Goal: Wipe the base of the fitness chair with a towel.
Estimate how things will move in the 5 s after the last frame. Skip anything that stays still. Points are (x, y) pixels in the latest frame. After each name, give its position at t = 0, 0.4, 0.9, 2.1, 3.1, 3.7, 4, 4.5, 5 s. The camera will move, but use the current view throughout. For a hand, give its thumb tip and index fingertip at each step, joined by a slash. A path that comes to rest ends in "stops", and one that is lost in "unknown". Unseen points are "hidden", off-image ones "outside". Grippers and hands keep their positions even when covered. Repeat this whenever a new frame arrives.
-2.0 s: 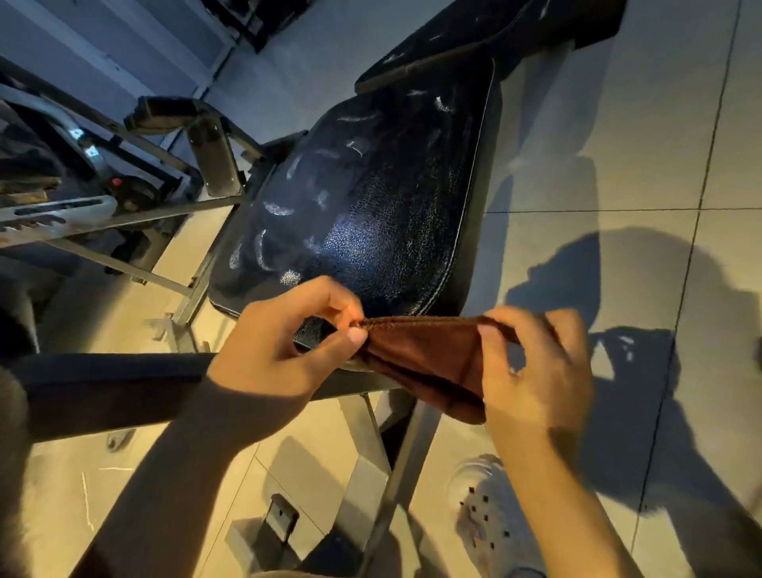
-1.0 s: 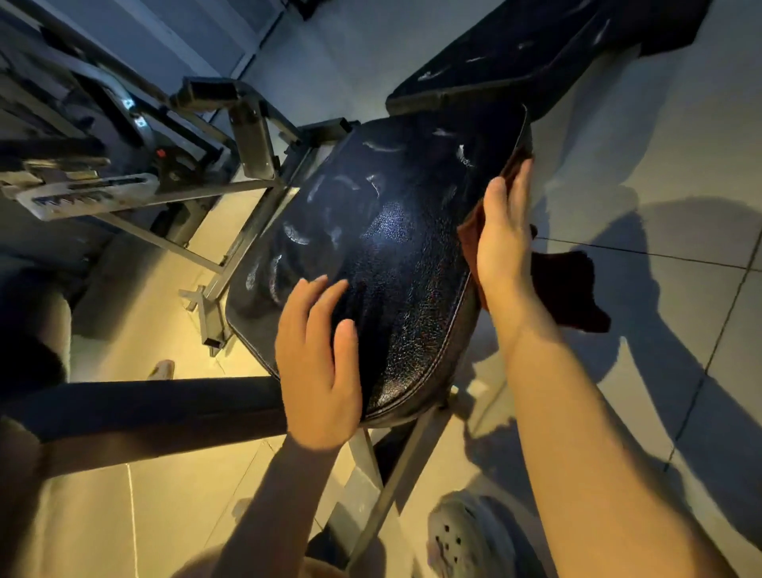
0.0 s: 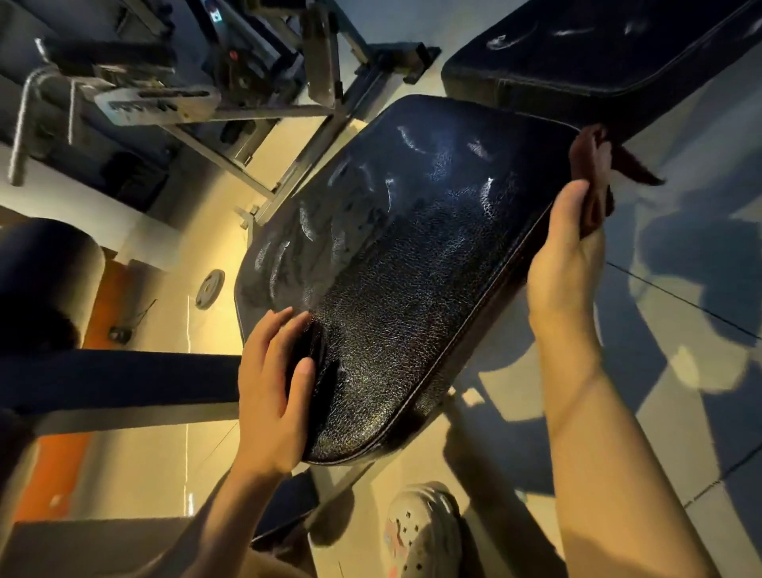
brown towel: (593, 173) (480, 332) (444, 328) (363, 401) (365, 396) (382, 358) (502, 223) (448, 268) (440, 254)
left hand: (306, 350)/(306, 313) (298, 350)/(299, 304) (314, 356)/(317, 314) (294, 405)/(258, 403) (264, 414)/(297, 406) (300, 382)/(271, 354) (282, 376)/(285, 352) (267, 379)/(267, 348) (270, 385)/(273, 353)
right hand: (571, 183)/(586, 159) (286, 399)/(342, 342) (392, 295)/(375, 264) (339, 367)/(359, 310) (304, 253)/(333, 238) (309, 386)/(350, 298) (430, 209)/(465, 142) (397, 277)/(424, 195) (362, 295)/(383, 222)

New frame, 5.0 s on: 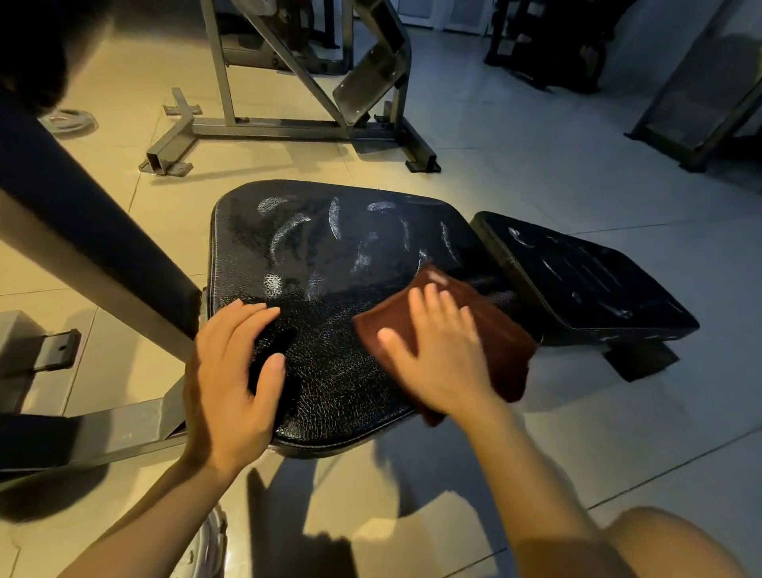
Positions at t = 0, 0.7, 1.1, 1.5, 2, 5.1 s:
brown towel: (450, 340) (478, 317) (392, 365) (490, 320) (384, 342) (445, 327)
left hand: (273, 342)/(272, 310) (273, 339)/(267, 306) (263, 338)/(263, 306) (262, 337)/(264, 309) (255, 336)/(245, 293) (171, 360)/(171, 330)
right hand: (384, 325)/(415, 282) (449, 293)/(471, 263) (317, 384)/(322, 321) (471, 276)/(494, 257) (282, 332)/(298, 285) (406, 293)/(417, 261)

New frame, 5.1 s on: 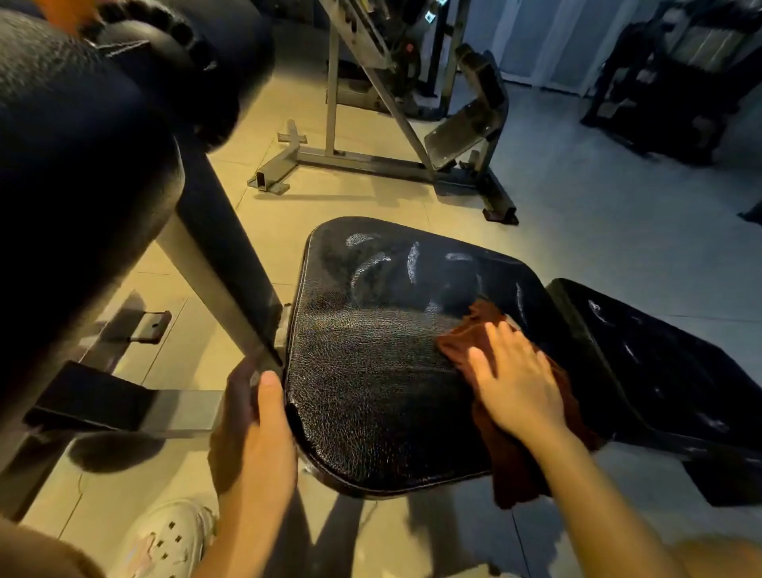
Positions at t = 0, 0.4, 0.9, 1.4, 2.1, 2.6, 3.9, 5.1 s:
brown towel: (506, 393) (412, 401) (393, 381) (385, 382) (357, 375) (392, 414) (394, 401) (565, 392)
left hand: (258, 373)/(258, 341) (275, 389)/(272, 350) (281, 360)/(287, 336) (312, 372)/(286, 366) (279, 381)/(267, 399) (267, 375)/(249, 376) (267, 382)/(253, 356) (300, 390)/(281, 352)
right hand: (471, 350)/(487, 319) (324, 374)/(339, 323) (294, 369)/(318, 309) (312, 404)/(326, 350) (305, 290)/(311, 268) (306, 407)/(330, 339) (305, 352)/(313, 305) (535, 340)/(561, 326)

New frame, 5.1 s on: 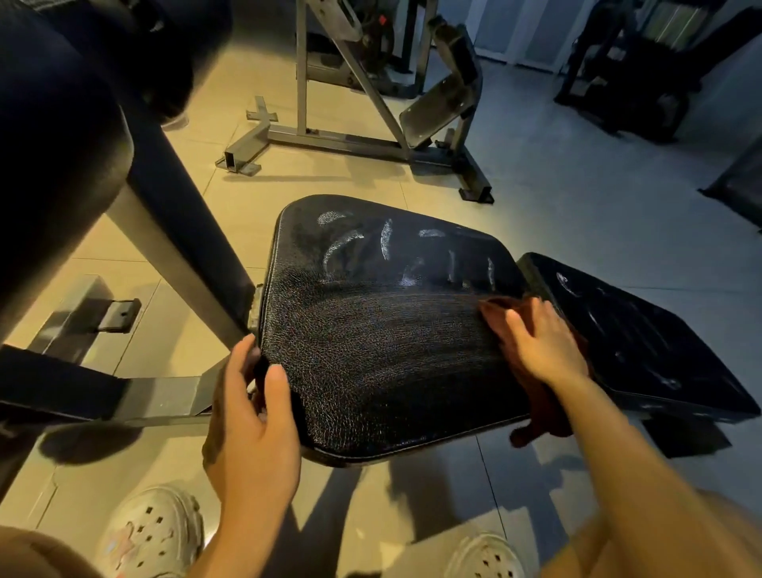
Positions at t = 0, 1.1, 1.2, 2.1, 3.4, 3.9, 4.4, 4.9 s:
brown towel: (533, 360) (400, 401) (399, 402) (400, 395) (489, 361) (338, 382) (299, 403) (339, 444)
left hand: (272, 366)/(252, 330) (343, 356)/(333, 352) (332, 349)/(327, 340) (368, 382)/(358, 369) (485, 384)/(460, 356) (324, 408)/(305, 361) (289, 434)/(242, 393) (326, 508)/(299, 470)
right hand: (505, 312)/(530, 298) (477, 398)/(483, 400) (489, 379)/(496, 385) (453, 359)/(463, 342) (491, 312)/(495, 281) (302, 325)/(304, 275) (252, 355)/(250, 305) (330, 477)/(318, 410)

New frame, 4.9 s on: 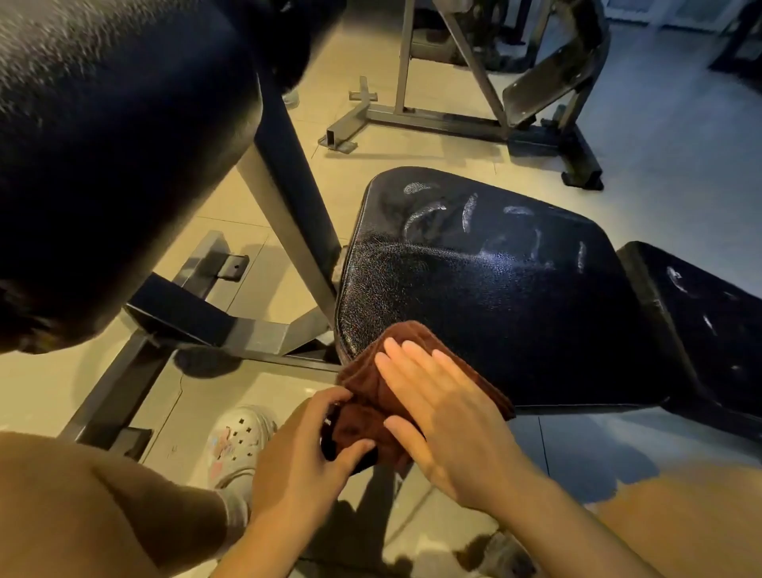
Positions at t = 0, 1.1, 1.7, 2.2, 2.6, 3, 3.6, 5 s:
brown towel: (399, 387) (408, 390) (665, 477) outside outside outside outside outside
left hand: (381, 438)/(362, 399) (383, 449)/(400, 415) (622, 479)/(657, 434) outside outside outside outside outside
right hand: (387, 413)/(383, 356) (418, 427)/(412, 364) (721, 440)/(701, 421) outside outside outside outside outside

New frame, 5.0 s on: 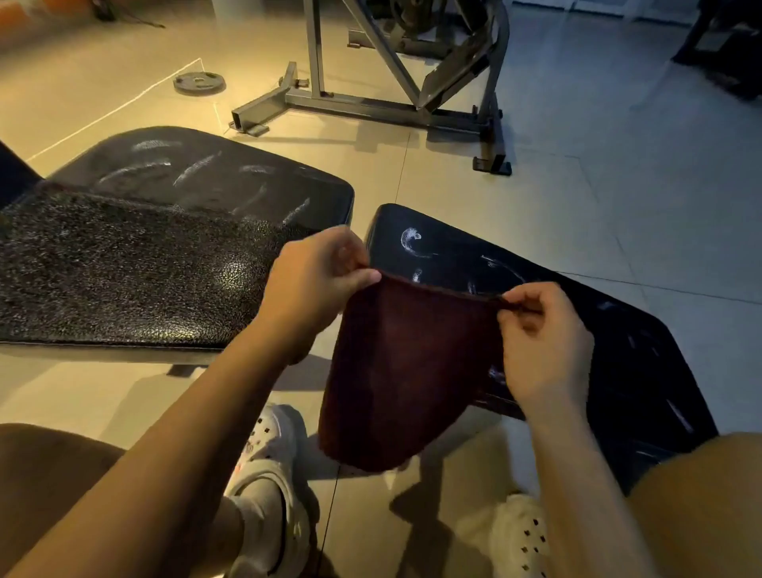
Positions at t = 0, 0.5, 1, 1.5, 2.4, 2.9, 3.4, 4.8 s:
brown towel: (402, 364) (400, 345) (478, 356) (468, 356) (449, 347) (459, 347) (461, 351) (495, 369)
left hand: (379, 275)/(366, 265) (370, 265)/(369, 249) (347, 321)/(370, 281) (347, 324)/(374, 285) (350, 321)/(372, 287) (400, 350)/(416, 344) (358, 301)/(370, 286) (348, 307)/(364, 276)
right hand: (502, 313)/(499, 300) (380, 289)/(398, 255) (467, 312)/(493, 294) (469, 317)/(493, 298) (485, 323)/(498, 300) (510, 306)/(513, 301) (435, 303)/(456, 281) (491, 316)/(509, 301)

